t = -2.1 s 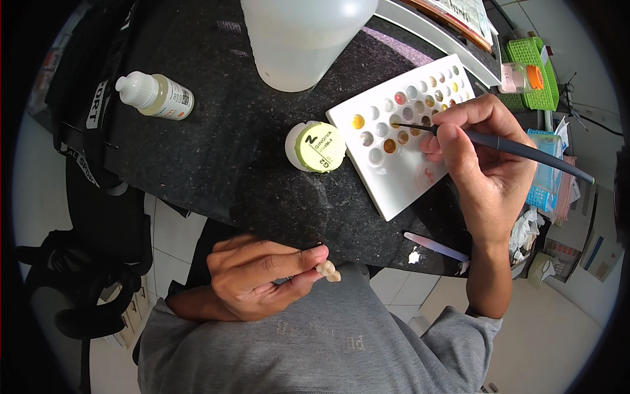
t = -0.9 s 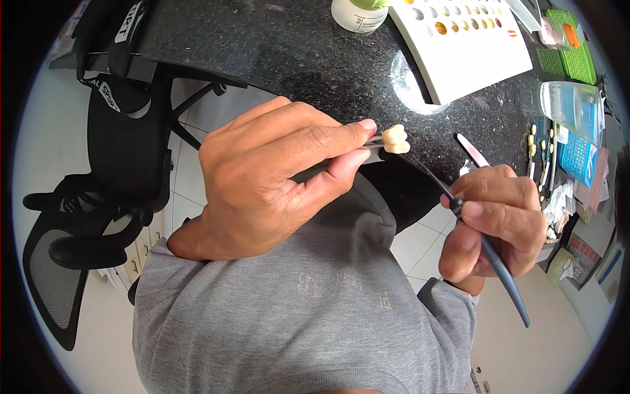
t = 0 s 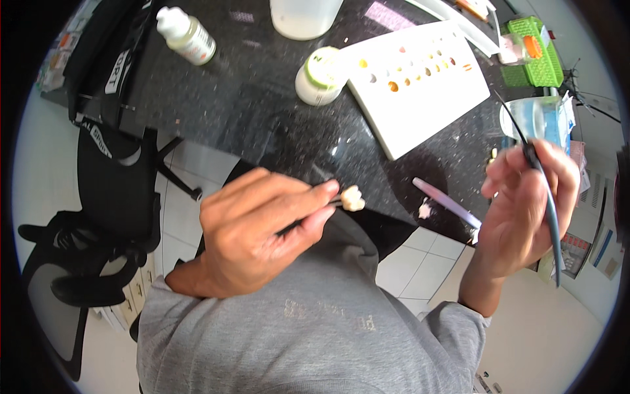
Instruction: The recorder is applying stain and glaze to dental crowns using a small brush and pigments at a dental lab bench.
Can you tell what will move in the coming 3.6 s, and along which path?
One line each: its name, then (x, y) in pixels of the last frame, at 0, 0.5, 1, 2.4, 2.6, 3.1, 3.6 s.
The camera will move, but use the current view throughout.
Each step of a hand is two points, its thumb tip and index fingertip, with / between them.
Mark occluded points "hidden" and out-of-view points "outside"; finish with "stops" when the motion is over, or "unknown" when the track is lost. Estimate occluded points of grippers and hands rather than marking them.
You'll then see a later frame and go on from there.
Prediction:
fine brush with blue-gray handle: (539, 175) (498, 80) (496, 82) (421, 257) stops
ivory dental crowns: (351, 199) (351, 214) (351, 217) (356, 186) stops
metal locking forceps: (333, 202) (334, 215) (334, 217) (334, 193) stops
left hand: (319, 203)/(330, 185) (322, 220)/(332, 189) (322, 225)/(334, 192) (313, 195)/(320, 184) stops
right hand: (531, 178)/(531, 141) (454, 64)/(455, 72) (454, 70)/(456, 76) (404, 246)/(422, 236) stops

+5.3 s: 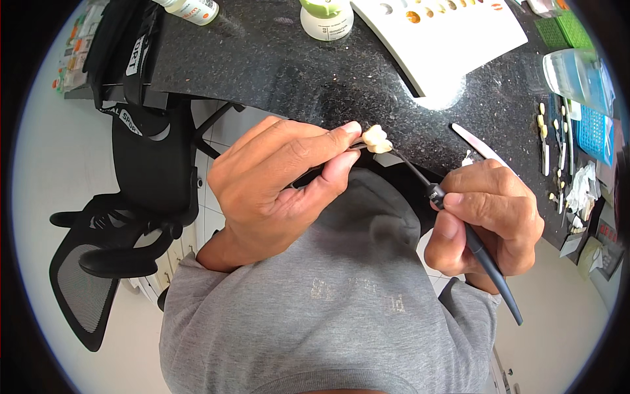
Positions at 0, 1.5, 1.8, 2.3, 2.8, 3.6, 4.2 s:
fine brush with blue-gray handle: (462, 223) (516, 7) (515, 2) (556, 38) (459, 207) (460, 208) (552, 164)
ivory dental crowns: (377, 140) (371, 175) (374, 176) (380, 162) (384, 141) stops
metal locking forceps: (354, 147) (354, 171) (357, 171) (359, 160) (363, 145) stops
left hand: (330, 146)/(341, 132) (346, 177)/(352, 142) (349, 179)/(354, 144) (351, 158)/(357, 128) (352, 148)/(358, 127) stops
right hand: (445, 200)/(459, 190) outside/(469, 8) outside/(468, 2) (558, 32)/(531, 13) (434, 204)/(465, 182) (438, 200)/(460, 184) (562, 198)/(553, 124)

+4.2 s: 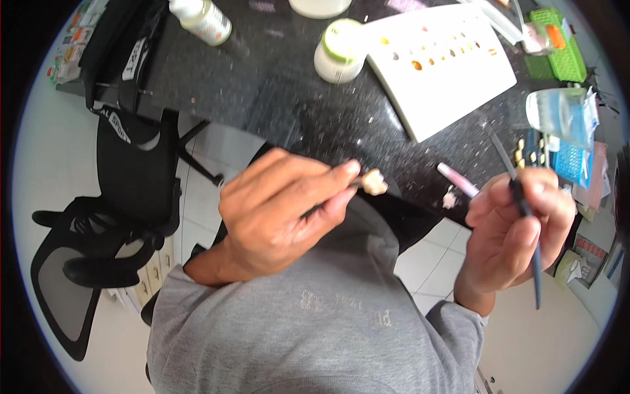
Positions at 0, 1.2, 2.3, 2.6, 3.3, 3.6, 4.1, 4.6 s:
fine brush with blue-gray handle: (525, 210) (518, 76) (438, 244) (441, 243) (440, 249) stops
ivory dental crowns: (374, 182) (366, 209) (376, 178) stops
metal locking forceps: (354, 183) (349, 206) (357, 180) stops
left hand: (342, 185)/(354, 165) (335, 210)/(347, 180) (327, 182)/(340, 166) (330, 183)/(343, 167) (335, 182)/(347, 166) (324, 182)/(338, 166) (323, 183)/(338, 164) (335, 182)/(347, 166)
right hand: (530, 238)/(530, 176) (478, 54)/(480, 68) (419, 228)/(437, 219) (421, 227)/(438, 219) (428, 234)/(436, 224) (426, 231)/(436, 221) stops

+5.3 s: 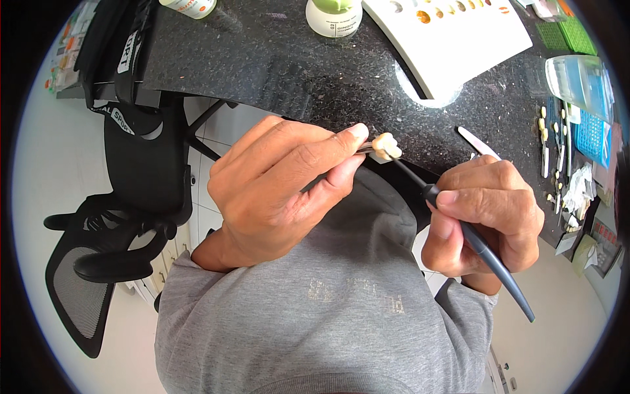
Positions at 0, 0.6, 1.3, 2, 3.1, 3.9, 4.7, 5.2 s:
fine brush with blue-gray handle: (463, 225) (466, 227) (466, 223) (472, 233) (562, 256) (562, 261) (492, 232) (492, 233)
ivory dental crowns: (386, 147) (387, 147) (384, 147) (379, 145) (349, 175) (372, 151) (389, 166) (389, 166)
metal locking forceps: (363, 149) (363, 149) (362, 150) (356, 149) (376, 198) (389, 183) (382, 192) (381, 193)
left hand: (342, 150)/(356, 131) (342, 151)/(356, 131) (342, 151)/(356, 131) (339, 149)/(353, 135) (367, 184)/(372, 161) (380, 167)/(386, 145) (395, 182)/(393, 154) (392, 171)/(398, 154)
right hand: (445, 205)/(456, 193) (449, 201)/(456, 197) (447, 197)/(460, 186) (447, 207)/(465, 194) (566, 227)/(573, 224) (556, 248)/(568, 215) (451, 206)/(474, 196) (455, 206)/(478, 196)

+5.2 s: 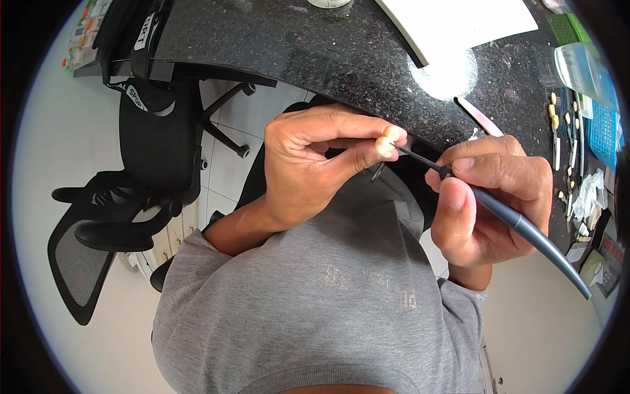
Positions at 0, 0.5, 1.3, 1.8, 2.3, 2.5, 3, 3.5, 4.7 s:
fine brush with blue-gray handle: (495, 207) (496, 208) (496, 212) (504, 217) (574, 284) (568, 268) (560, 249) (522, 235) (564, 237)
ivory dental crowns: (388, 141) (387, 142) (385, 142) (387, 140) (364, 161) (369, 142) (409, 133) (424, 146) (421, 167)
metal locking forceps: (379, 168) (378, 169) (378, 171) (383, 170) (400, 180) (401, 174) (419, 179) (420, 180) (415, 202)
left hand: (391, 147)/(397, 128) (390, 147)/(397, 129) (390, 147)/(396, 129) (390, 145)/(397, 131) (391, 179)/(389, 153) (392, 164)/(391, 139) (413, 153)/(421, 130) (426, 163)/(431, 140) (417, 184)/(421, 171)
right hand: (452, 172)/(479, 165) (446, 172)/(474, 164) (443, 174)/(472, 167) (454, 182)/(478, 174) (583, 252)/(586, 246) (572, 238)/(576, 234) (547, 238)/(559, 210) (494, 203)/(513, 190) (574, 176)/(585, 168)

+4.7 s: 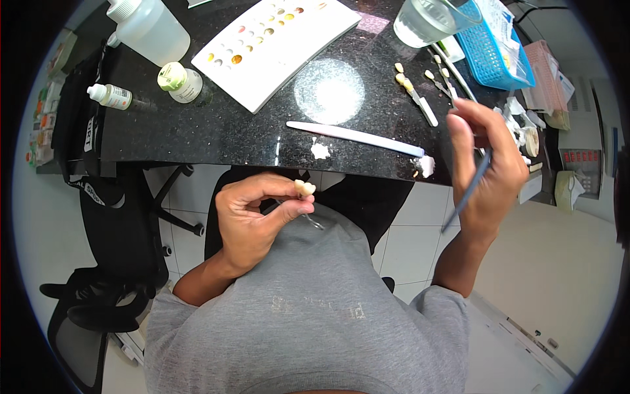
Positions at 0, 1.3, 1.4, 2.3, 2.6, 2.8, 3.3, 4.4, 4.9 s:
fine brush with blue-gray handle: (477, 177) (415, 277) (416, 276) (471, 272) (469, 171) (506, 189) (368, 208) (375, 208) (535, 174)
ivory dental crowns: (304, 188) (408, 224) (409, 224) (396, 219) (334, 195) (304, 165) (297, 166) (296, 167) (266, 171)
metal locking forceps: (311, 218) (395, 246) (395, 246) (387, 244) (343, 225) (317, 199) (305, 197) stops
bunch of tooth shade guide tabs: (415, 96) (412, 240) (412, 239) (461, 230) (428, 112) (436, 118) stops
left hand: (307, 203)/(304, 191) (404, 239)/(406, 234) (404, 239)/(407, 234) (389, 237)/(396, 227) (343, 219)/(346, 206) (318, 188)/(319, 169) (311, 186)/(308, 164) (309, 185)/(306, 165) (291, 189)/(291, 169)
right hand: (455, 118)/(464, 103) (408, 250)/(413, 249) (408, 250)/(413, 249) (456, 237)/(466, 237) (453, 126)/(463, 122) (519, 187)/(499, 116) (348, 209)/(363, 179) (347, 203)/(359, 182) (519, 147)/(523, 139)

